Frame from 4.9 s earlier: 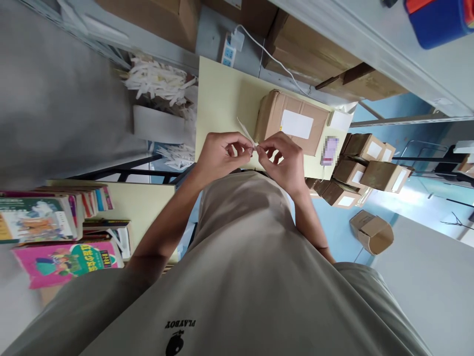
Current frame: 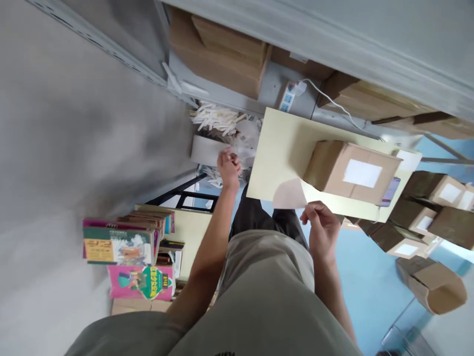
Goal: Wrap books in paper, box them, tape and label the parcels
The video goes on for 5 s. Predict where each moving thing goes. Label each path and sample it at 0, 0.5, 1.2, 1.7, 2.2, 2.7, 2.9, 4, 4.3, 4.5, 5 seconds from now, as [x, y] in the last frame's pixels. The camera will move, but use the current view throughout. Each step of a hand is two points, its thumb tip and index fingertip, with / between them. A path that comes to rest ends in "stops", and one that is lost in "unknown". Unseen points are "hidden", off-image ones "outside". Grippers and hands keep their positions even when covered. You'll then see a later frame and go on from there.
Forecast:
white shipping label: [290, 194] [380, 204] [381, 204] [377, 202] [354, 170] [343, 163] [343, 163] [338, 163] stops
left hand: [236, 145]/[233, 152] [409, 223]/[371, 210] [413, 215]/[381, 213] [398, 208]/[371, 206] [347, 165]/[344, 169] [336, 159]/[335, 161] [335, 159]/[334, 161] [336, 160]/[337, 163] [337, 161]/[337, 163] [337, 161]/[337, 164] [335, 165]/[337, 162]
right hand: [307, 205]/[304, 214] [381, 226]/[373, 227] [407, 206]/[386, 204] [403, 203]/[390, 207] [378, 175]/[378, 186] [367, 169]/[361, 172] [367, 170]/[360, 171] [349, 162]/[344, 161] [349, 163]/[343, 162] [350, 160]/[343, 160] [343, 156]/[338, 154]

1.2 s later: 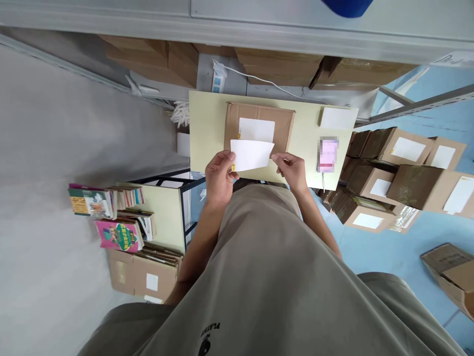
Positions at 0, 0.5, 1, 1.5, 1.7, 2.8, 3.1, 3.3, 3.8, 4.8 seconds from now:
white shipping label: [251, 154] [248, 153] [258, 133] [259, 130] [260, 130] [254, 131] [253, 130] [252, 130] [254, 131] [258, 130]
left hand: [236, 152]/[230, 158] [231, 149]/[226, 154] [242, 127]/[240, 132] [241, 125]/[242, 128] [241, 125]/[243, 128] [241, 126]/[243, 129] [241, 126]/[243, 129] [241, 126]/[243, 129] [241, 131]/[242, 128] [223, 147]/[223, 137]
right hand: [271, 153]/[271, 158] [264, 150]/[270, 159] [271, 132]/[275, 144] [276, 131]/[275, 136] [276, 132]/[276, 135] [255, 126]/[257, 127] [254, 127]/[254, 128] [252, 124]/[251, 126] [247, 121]/[249, 121] [294, 152]/[291, 154]

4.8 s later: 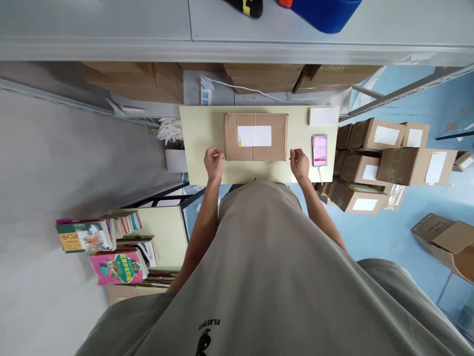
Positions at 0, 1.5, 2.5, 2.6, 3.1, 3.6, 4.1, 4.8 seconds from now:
white shipping label: [254, 135] [270, 187] [320, 215] [336, 217] [370, 214] hidden hidden hidden
taped cardboard box: [256, 136] [259, 190] [294, 209] [307, 211] [336, 203] [345, 217] [345, 217] hidden
left hand: [223, 156]/[221, 146] [242, 211]/[240, 206] [302, 233]/[299, 232] [322, 232]/[317, 232] [364, 233]/[361, 230] [351, 234]/[344, 232] [319, 236]/[315, 231] [216, 277]/[219, 255]
right hand: [291, 151]/[288, 153] [304, 217]/[297, 206] [341, 233]/[336, 233] [353, 234]/[348, 235] [385, 228]/[381, 225] [368, 227]/[365, 224] [354, 222]/[348, 217] [233, 245]/[236, 231]

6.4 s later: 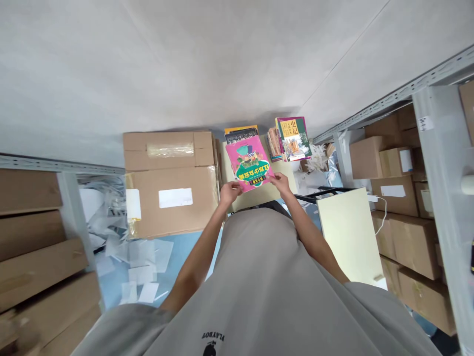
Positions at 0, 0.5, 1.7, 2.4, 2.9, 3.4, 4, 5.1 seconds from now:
pink children's book: [250, 163] [278, 189] [376, 233] [395, 252] [400, 252] [403, 253] [416, 259] [410, 259]
left hand: [246, 187]/[243, 188] [270, 177]/[270, 159] [396, 244]/[377, 235] [405, 275]/[399, 255] [416, 262]/[398, 250] [406, 278]/[402, 267] [423, 262]/[414, 254] [422, 256]/[397, 249]
right hand: [265, 173]/[271, 177] [303, 186]/[302, 188] [404, 259]/[389, 247] [418, 270]/[400, 262] [422, 273]/[404, 260] [432, 277]/[409, 261] [446, 292]/[427, 278] [444, 290]/[417, 284]

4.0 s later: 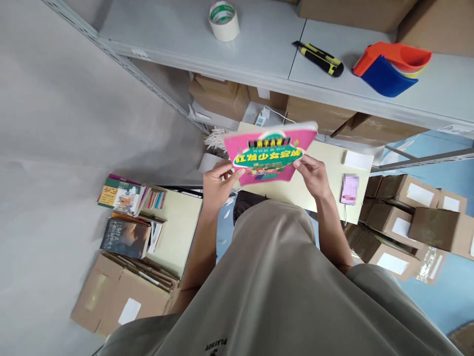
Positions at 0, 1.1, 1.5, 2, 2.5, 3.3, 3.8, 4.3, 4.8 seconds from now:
pink children's book: [268, 155] [264, 164] [260, 173] [257, 152] [251, 144] stops
white wrapping paper sheet: hidden hidden hidden hidden hidden [229, 146] [239, 150] [228, 151] [201, 156]
left hand: [246, 168]/[245, 165] [239, 164]/[239, 175] [227, 162]/[238, 167] [238, 159]/[238, 157] [240, 154]/[241, 149] [221, 169]/[223, 167] [231, 168]/[233, 168] [222, 168]/[223, 167] [206, 167]/[190, 163]
right hand: [293, 163]/[288, 161] [293, 162]/[295, 174] [290, 164]/[287, 174] [270, 158]/[274, 161] [259, 150]/[263, 152] [230, 158]/[231, 157] [236, 151]/[241, 151] [231, 156]/[232, 156] [217, 161]/[213, 154]

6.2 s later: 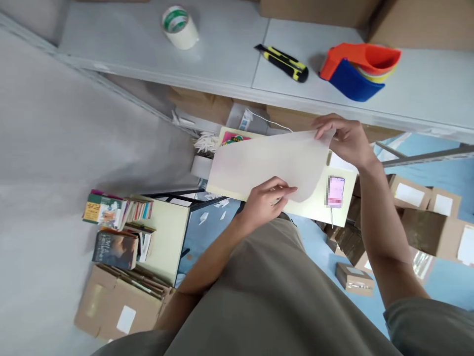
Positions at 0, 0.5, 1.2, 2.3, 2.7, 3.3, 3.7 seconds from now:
pink children's book: [234, 141] [234, 141] [234, 141] [233, 153] [233, 146] [262, 147] [298, 186]
white wrapping paper sheet: [270, 164] [267, 170] [269, 180] [283, 181] stops
left hand: [283, 192]/[299, 191] [305, 197]/[307, 192] [247, 189]/[245, 175] [230, 151]/[224, 145] [226, 139]/[223, 139] [246, 142]/[241, 145] [289, 175]/[282, 177]
right hand: [312, 138]/[315, 138] [307, 183]/[300, 178] [301, 191]/[298, 188] [243, 178]/[244, 187] [240, 176]/[243, 186] [268, 168]/[259, 174] [310, 188]/[307, 193]

